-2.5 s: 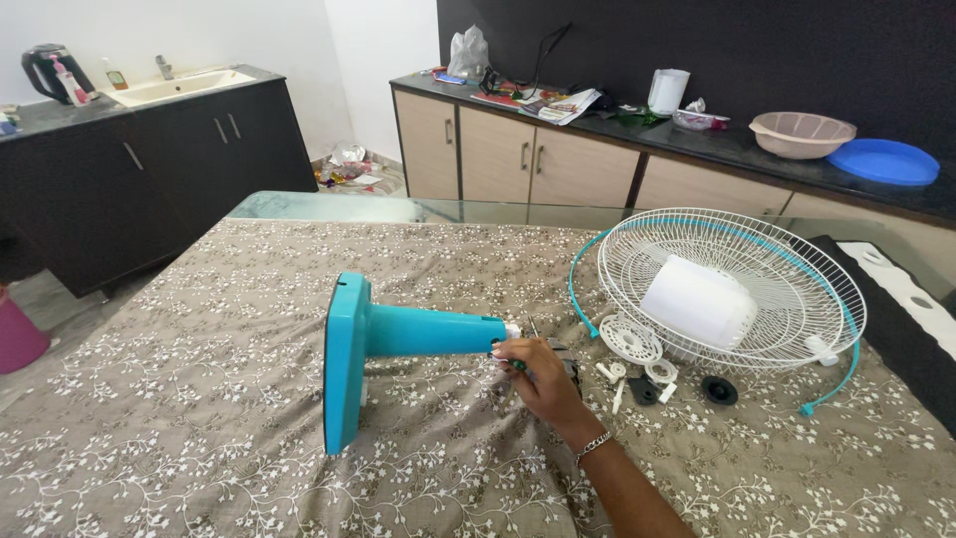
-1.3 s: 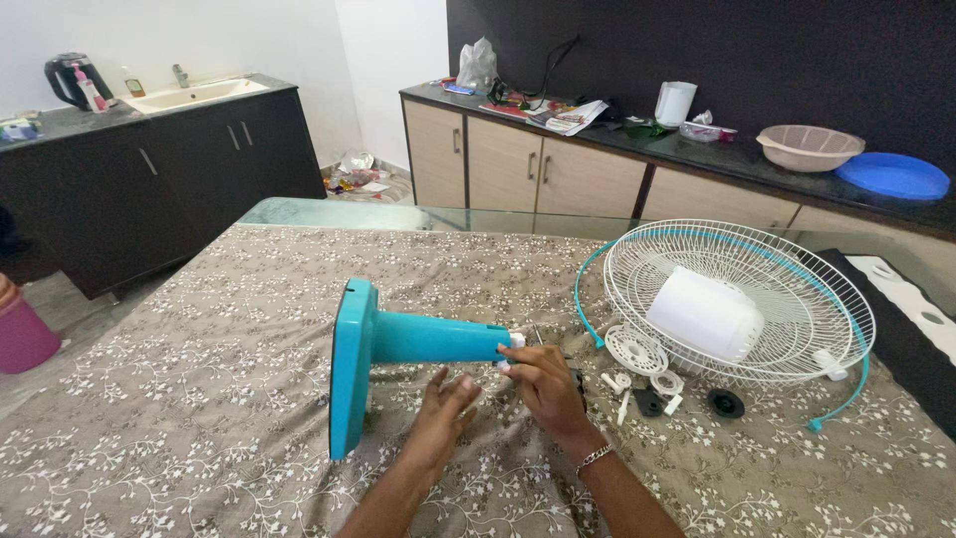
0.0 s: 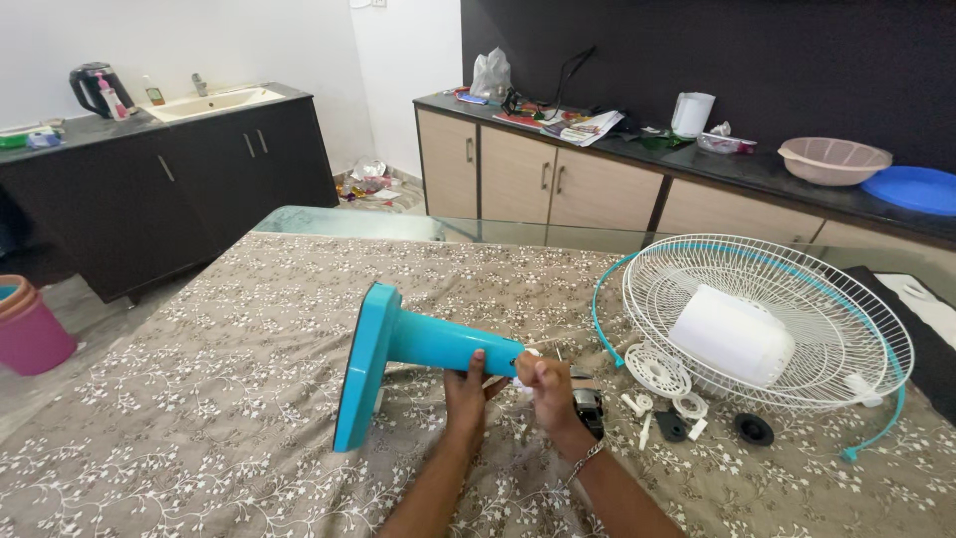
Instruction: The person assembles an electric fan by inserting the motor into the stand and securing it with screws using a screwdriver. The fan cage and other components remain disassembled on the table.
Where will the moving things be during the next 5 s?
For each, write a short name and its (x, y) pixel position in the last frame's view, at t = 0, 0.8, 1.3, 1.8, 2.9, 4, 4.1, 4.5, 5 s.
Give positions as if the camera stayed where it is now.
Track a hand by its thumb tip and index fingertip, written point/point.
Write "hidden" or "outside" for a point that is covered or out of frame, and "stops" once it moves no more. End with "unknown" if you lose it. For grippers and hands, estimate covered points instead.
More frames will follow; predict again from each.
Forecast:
green-handled screwdriver: hidden hidden (516, 364) (528, 382) stops
left hand: (477, 351)/(475, 347) (477, 352)/(475, 350) (479, 358)/(477, 352) (496, 362)/(474, 350) (493, 363)/(484, 355) stops
right hand: (543, 360)/(544, 383) (527, 389)/(531, 377) (518, 359)/(533, 382) (521, 383)/(520, 370) (536, 385)/(529, 366) (524, 392)/(529, 377) (525, 382)/(528, 370) stops

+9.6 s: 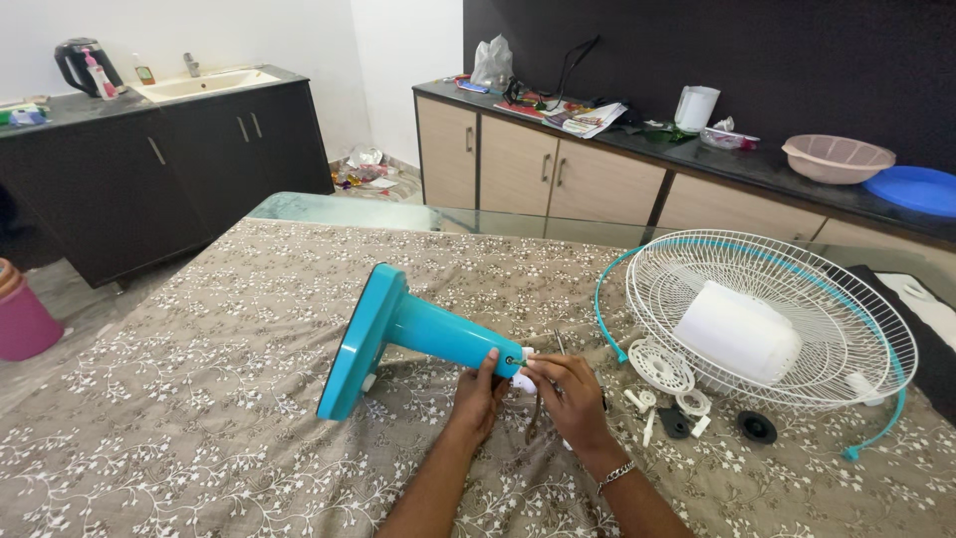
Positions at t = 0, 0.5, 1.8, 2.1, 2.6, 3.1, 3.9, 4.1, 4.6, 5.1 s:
green-handled screwdriver: (527, 365) (528, 365) (530, 365) (532, 361) (532, 365) (533, 365) (546, 347) (545, 350) (555, 352) (542, 350)
left hand: (492, 350)/(504, 359) (491, 352)/(504, 359) (489, 351)/(501, 358) (493, 351)/(502, 360) (492, 351)/(504, 359) (492, 351)/(501, 361) (477, 348)/(503, 359) (478, 352)/(505, 368) (500, 350)/(507, 378) (493, 353)/(501, 367)
right hand: (528, 378)/(534, 363) (527, 377)/(532, 360) (532, 372)/(531, 353) (535, 371)/(533, 353) (532, 371)/(531, 357) (530, 372)/(530, 353) (555, 352)/(556, 336) (557, 347)/(559, 331) (565, 347)/(571, 323) (522, 355)/(526, 343)

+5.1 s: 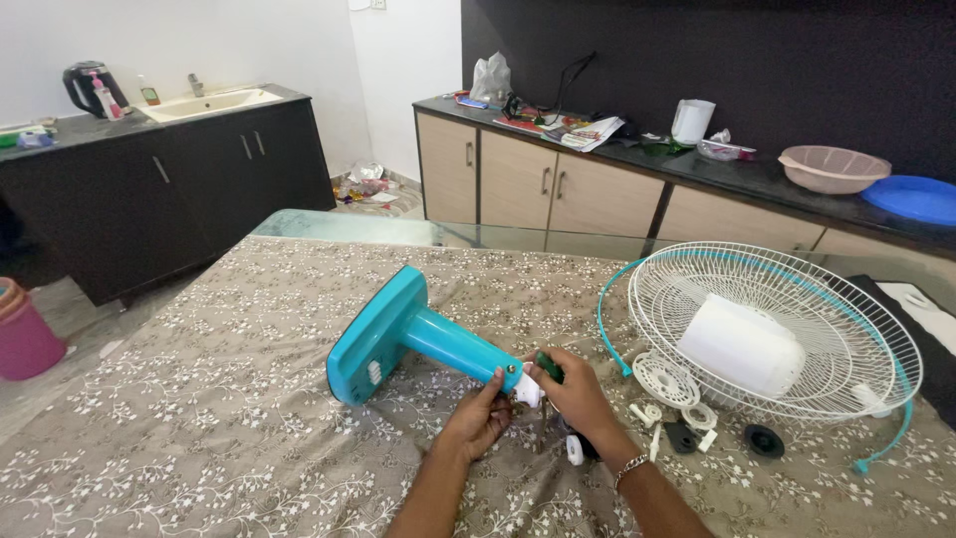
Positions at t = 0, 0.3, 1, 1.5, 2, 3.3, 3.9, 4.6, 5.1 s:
green-handled screwdriver: (547, 366) (522, 375) (563, 344) (578, 397) (563, 417) (550, 427) (557, 431) stops
left hand: (497, 369)/(506, 384) (498, 369)/(507, 386) (470, 383)/(489, 396) (502, 375)/(499, 361) (523, 389)/(526, 378) (528, 406)/(533, 396) (524, 400)/(525, 377) (526, 403)/(518, 374) (529, 411)/(527, 379)
right hand: (526, 371)/(530, 359) (512, 384)/(513, 364) (551, 345)/(554, 358) (556, 383)/(562, 373) (562, 408)/(552, 389) (556, 422)/(551, 394) (562, 427)/(550, 400) stops

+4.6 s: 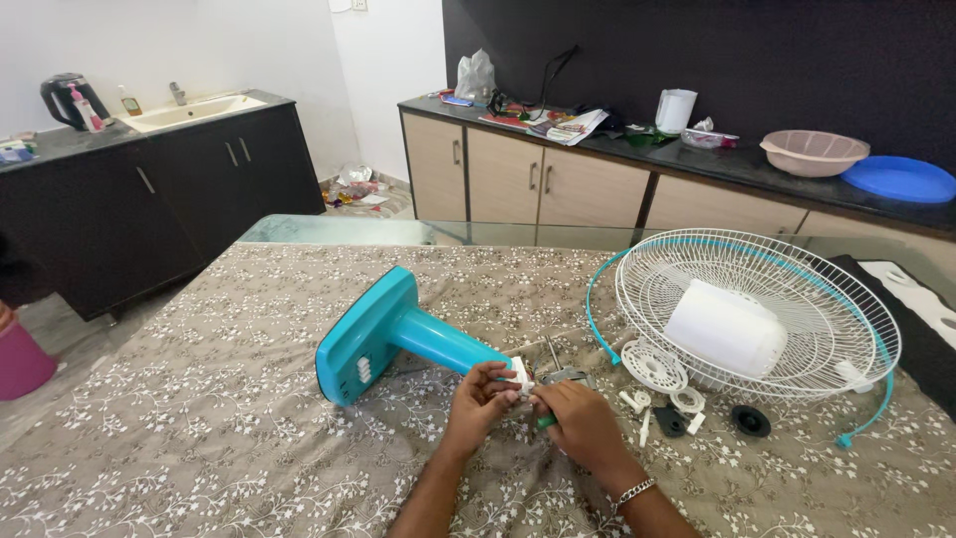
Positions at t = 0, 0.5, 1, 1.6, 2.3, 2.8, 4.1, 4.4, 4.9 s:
left hand: (514, 394)/(506, 365) (517, 402)/(514, 370) (518, 406)/(512, 372) (518, 397)/(519, 394) stops
right hand: (543, 411)/(538, 391) (548, 412)/(536, 391) (542, 407)/(535, 389) (548, 413)/(537, 385) (539, 402)/(553, 379) stops

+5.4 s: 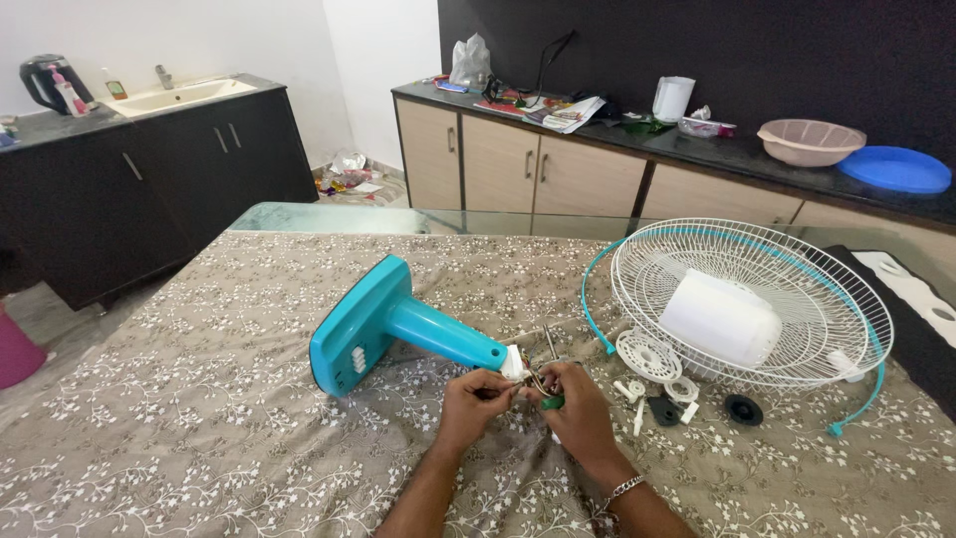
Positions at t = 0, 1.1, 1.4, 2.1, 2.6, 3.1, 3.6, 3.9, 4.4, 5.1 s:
green-handled screwdriver: (551, 402) (550, 402) (549, 402) (548, 400) (555, 398) (550, 400) (546, 408) (546, 413) (544, 418) (635, 398)
right hand: (528, 396)/(545, 377) (530, 384)/(531, 371) (534, 389)/(533, 373) (528, 391)/(543, 365) (527, 389)/(555, 360) (525, 396)/(544, 363) (541, 397)/(536, 376) (534, 395)/(536, 383) (532, 399)/(533, 382) (608, 395)/(608, 380)

